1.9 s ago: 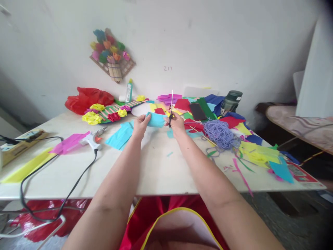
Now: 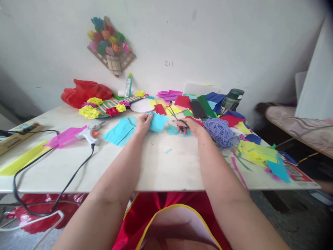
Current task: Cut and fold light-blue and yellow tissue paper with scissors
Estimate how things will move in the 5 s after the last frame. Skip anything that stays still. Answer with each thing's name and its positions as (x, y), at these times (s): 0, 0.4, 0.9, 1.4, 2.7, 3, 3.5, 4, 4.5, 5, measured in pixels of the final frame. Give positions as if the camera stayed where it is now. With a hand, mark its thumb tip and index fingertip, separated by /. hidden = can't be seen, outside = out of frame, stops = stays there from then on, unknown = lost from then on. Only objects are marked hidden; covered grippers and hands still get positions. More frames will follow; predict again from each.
right hand: (175, 122)/(177, 128) (174, 131)/(178, 133) (172, 132)/(173, 130) (173, 131)/(175, 131) (173, 132)/(173, 130) (171, 132)/(172, 131) (171, 132)/(170, 125) (172, 132)/(170, 124) stops

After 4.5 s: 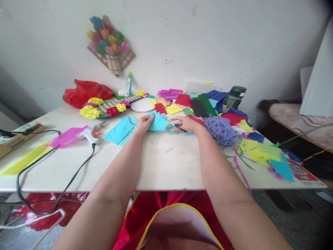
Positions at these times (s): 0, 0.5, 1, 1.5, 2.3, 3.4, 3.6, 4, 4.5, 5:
right hand: (172, 131)/(170, 121) (171, 131)/(170, 121) (171, 131)/(170, 122) (172, 131)/(169, 121) (170, 130)/(169, 122) (171, 132)/(170, 125) (171, 130)/(171, 126) (172, 132)/(172, 129) (173, 133)/(171, 128) (173, 133)/(171, 125)

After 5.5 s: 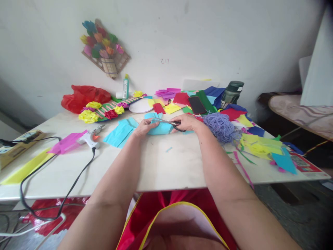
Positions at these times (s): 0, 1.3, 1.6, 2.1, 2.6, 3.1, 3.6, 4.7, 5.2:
black-handled scissors: (171, 123) (170, 122) (170, 123) (184, 117) (181, 126) stops
light-blue tissue paper strip: (159, 126) (158, 125) (158, 125) (156, 123) (152, 119) (149, 110) (168, 109) (174, 125) (185, 120)
left hand: (159, 124)/(162, 122) (158, 122)/(160, 123) (158, 123)/(160, 122) (154, 119)/(154, 120) (149, 113)/(150, 114) (142, 106)/(144, 104) (144, 116)/(144, 113) (149, 127)/(147, 121) (141, 121)/(140, 117)
right hand: (172, 132)/(169, 124) (171, 131)/(168, 125) (171, 132)/(168, 123) (180, 121)/(186, 121) (178, 118)/(177, 114) (159, 119)/(157, 116) (169, 104)/(169, 101) (152, 132)/(152, 121) (151, 131)/(151, 124)

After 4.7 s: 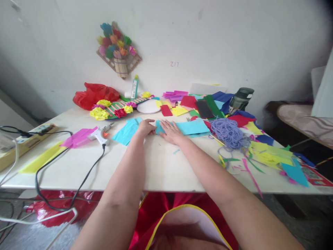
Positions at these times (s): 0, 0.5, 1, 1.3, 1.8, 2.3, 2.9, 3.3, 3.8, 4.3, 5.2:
light-blue tissue paper strip: (182, 128) (197, 122) stops
folded light-blue tissue paper sheet: (126, 133) (126, 133) (135, 132) (135, 132) (147, 115) (165, 119) (165, 122) (163, 129) (164, 119) (164, 120) (172, 110)
left hand: (157, 128)/(155, 121) (150, 121)/(149, 118) (135, 128)/(129, 125) (133, 129)/(126, 127) (149, 104)/(148, 105) (161, 109)/(160, 109) (157, 112)/(158, 113) (161, 121)/(159, 122) (159, 113)/(156, 117) (155, 111)/(156, 118) (163, 111)/(165, 113)
right hand: (159, 132)/(160, 122) (159, 131)/(158, 125) (159, 131)/(158, 124) (159, 132)/(157, 124) (159, 130)/(157, 124) (173, 111)/(169, 114) (169, 120)/(171, 120) (166, 122)/(168, 122) (169, 118)/(170, 119) (169, 118)/(171, 119) (179, 113)/(179, 115)

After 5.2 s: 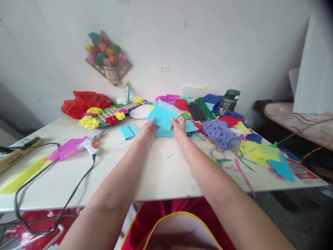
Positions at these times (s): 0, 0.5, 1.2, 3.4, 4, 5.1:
black-handled scissors: (189, 134) hidden hidden (190, 99) (169, 122) (171, 130)
folded light-blue tissue paper sheet: (163, 115) (160, 124) (161, 134) hidden (158, 137) (156, 135)
left hand: (154, 117)/(157, 118) (150, 118)/(151, 120) (160, 124)/(159, 127) unknown
right hand: (171, 117)/(172, 119) (172, 115)/(168, 118) (164, 125)/(166, 126) (190, 110)/(195, 100) (169, 122)/(168, 124) (170, 130)/(171, 133)

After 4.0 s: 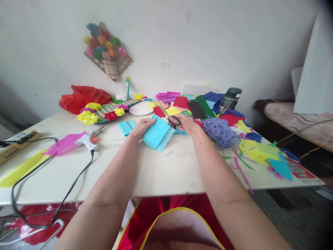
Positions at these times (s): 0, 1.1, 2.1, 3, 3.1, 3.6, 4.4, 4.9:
black-handled scissors: (170, 119) (171, 126) (170, 126) (171, 126) (171, 126) (169, 125) stops
right hand: (169, 119)/(168, 121) (170, 127)/(171, 130) (168, 129)/(169, 128) (168, 128)/(168, 127) (168, 129)/(168, 127) (166, 129)/(168, 128) (168, 128)/(167, 127) (167, 131)/(167, 127)

